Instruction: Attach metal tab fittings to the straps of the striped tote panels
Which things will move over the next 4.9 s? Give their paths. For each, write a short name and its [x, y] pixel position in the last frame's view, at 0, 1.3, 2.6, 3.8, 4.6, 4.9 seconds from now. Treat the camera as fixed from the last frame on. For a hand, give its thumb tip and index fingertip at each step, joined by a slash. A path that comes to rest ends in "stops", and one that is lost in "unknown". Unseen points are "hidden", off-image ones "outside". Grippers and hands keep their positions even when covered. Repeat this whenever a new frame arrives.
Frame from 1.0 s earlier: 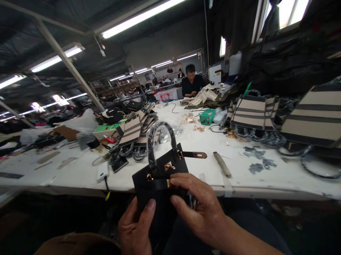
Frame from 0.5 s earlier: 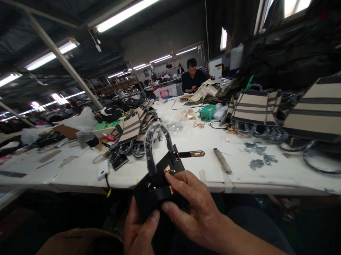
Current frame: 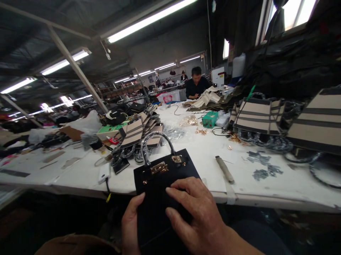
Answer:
black tote panel with striped beige back and handles: [165, 198] [168, 198] [212, 233] [232, 231] [233, 220] [234, 217]
left hand: [150, 195]/[159, 181] [155, 190]/[164, 180] [167, 194]/[154, 173] [200, 200]/[205, 187] [202, 187]/[203, 185] [202, 188]/[203, 184]
right hand: [174, 210]/[167, 192] [172, 207]/[166, 194] [214, 189]/[202, 198] [218, 193]/[208, 194] [219, 180]/[216, 179] [223, 167]/[222, 162]

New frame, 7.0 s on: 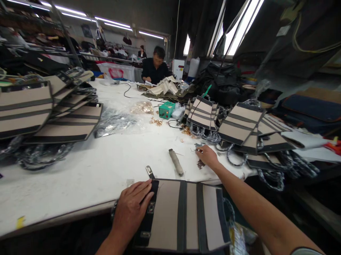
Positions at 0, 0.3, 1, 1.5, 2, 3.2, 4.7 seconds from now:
black tote panel with striped beige back and handles: [182, 216] [182, 215] [181, 217] [181, 216] [181, 217] [175, 223] [177, 212]
small silver metal backing plate: hidden hidden hidden hidden [203, 144] [154, 188] [157, 187]
right hand: [198, 151]/[196, 150] [198, 151]/[197, 151] [203, 151]/[201, 151] [202, 149]/[200, 146] [202, 144]/[200, 145] [157, 188]/[157, 192] [158, 195]/[157, 190]

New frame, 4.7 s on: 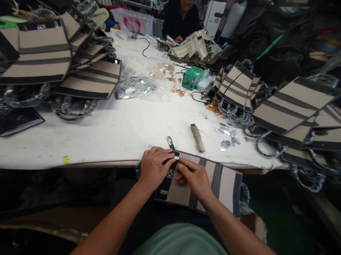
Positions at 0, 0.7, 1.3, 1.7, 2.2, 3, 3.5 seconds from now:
grey tape-wrapped hand tool: [198, 137] [198, 137] [198, 137] [198, 137] [198, 137] [199, 133] [198, 148]
left hand: [173, 160]/[174, 157] [173, 158]/[174, 158] [173, 158]/[176, 157] [173, 158]/[173, 151] [173, 156]/[166, 160] [176, 155]/[166, 157] [174, 155]/[166, 157]
right hand: [178, 165]/[176, 160] [180, 159]/[178, 156] [180, 157]/[179, 157] [181, 159]/[179, 155] [180, 158]/[179, 155] [192, 135]/[196, 125] [206, 130]/[202, 139]

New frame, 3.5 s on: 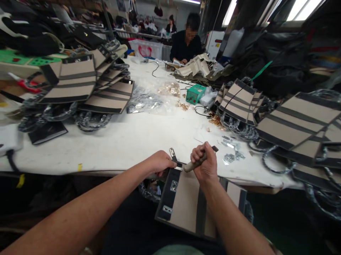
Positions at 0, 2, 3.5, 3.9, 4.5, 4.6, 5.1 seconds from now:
black tote panel with striped beige back and handles: [201, 203] hidden [197, 203] [176, 185] [240, 236] [237, 223] [167, 209]
grey tape-wrapped hand tool: [200, 159] [176, 153] [189, 156] [200, 142] stops
right hand: [207, 142]/[204, 151] [159, 152]/[166, 158] [177, 151]/[181, 159] [180, 189]/[176, 170] [286, 227]/[240, 170] [300, 193]/[240, 155] [194, 175]/[189, 143]

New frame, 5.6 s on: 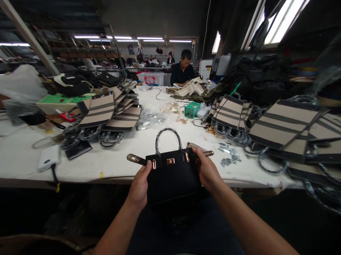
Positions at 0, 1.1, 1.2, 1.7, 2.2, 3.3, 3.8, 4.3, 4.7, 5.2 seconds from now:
black tote panel with striped beige back and handles: [173, 181] [173, 187] [174, 188] [175, 188] [174, 189] [177, 191] [173, 188] [174, 190] [175, 195] [176, 191]
left hand: [152, 161]/[159, 160] [158, 168]/[160, 175] [158, 169]/[161, 175] [158, 180]/[163, 181] [157, 180]/[163, 180] unknown
right hand: [197, 147]/[188, 148] [184, 167]/[186, 166] [182, 166]/[186, 167] [180, 168]/[185, 171] [179, 167]/[187, 170] [179, 166]/[188, 173] [179, 166]/[187, 175] [178, 165]/[184, 177] [163, 187]/[162, 184] [159, 186]/[158, 184]

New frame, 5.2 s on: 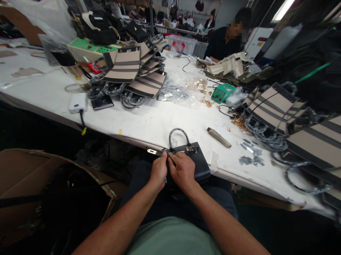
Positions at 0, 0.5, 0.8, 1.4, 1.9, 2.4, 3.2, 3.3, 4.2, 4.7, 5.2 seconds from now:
black tote panel with striped beige back and handles: [185, 169] [183, 170] [182, 169] [183, 168] [187, 166] [187, 163] [183, 163] [183, 163] [183, 161] stops
grey tape-wrapped hand tool: [219, 138] [219, 138] [219, 138] [219, 138] [219, 138] [221, 131] [197, 166] stops
left hand: [168, 152]/[171, 158] [167, 151]/[172, 157] [167, 151]/[172, 156] [167, 156]/[167, 147] [180, 159]/[183, 154] [181, 160]/[185, 155] [179, 160]/[185, 157] [179, 160]/[185, 157] [182, 163]/[185, 156] stops
right hand: [170, 158]/[168, 157] [189, 154]/[186, 153] [188, 153]/[186, 148] [188, 149]/[188, 142] [208, 143]/[210, 140] [218, 132]/[219, 126] [195, 166]/[191, 157] [194, 167]/[191, 158] [191, 163]/[187, 152] stops

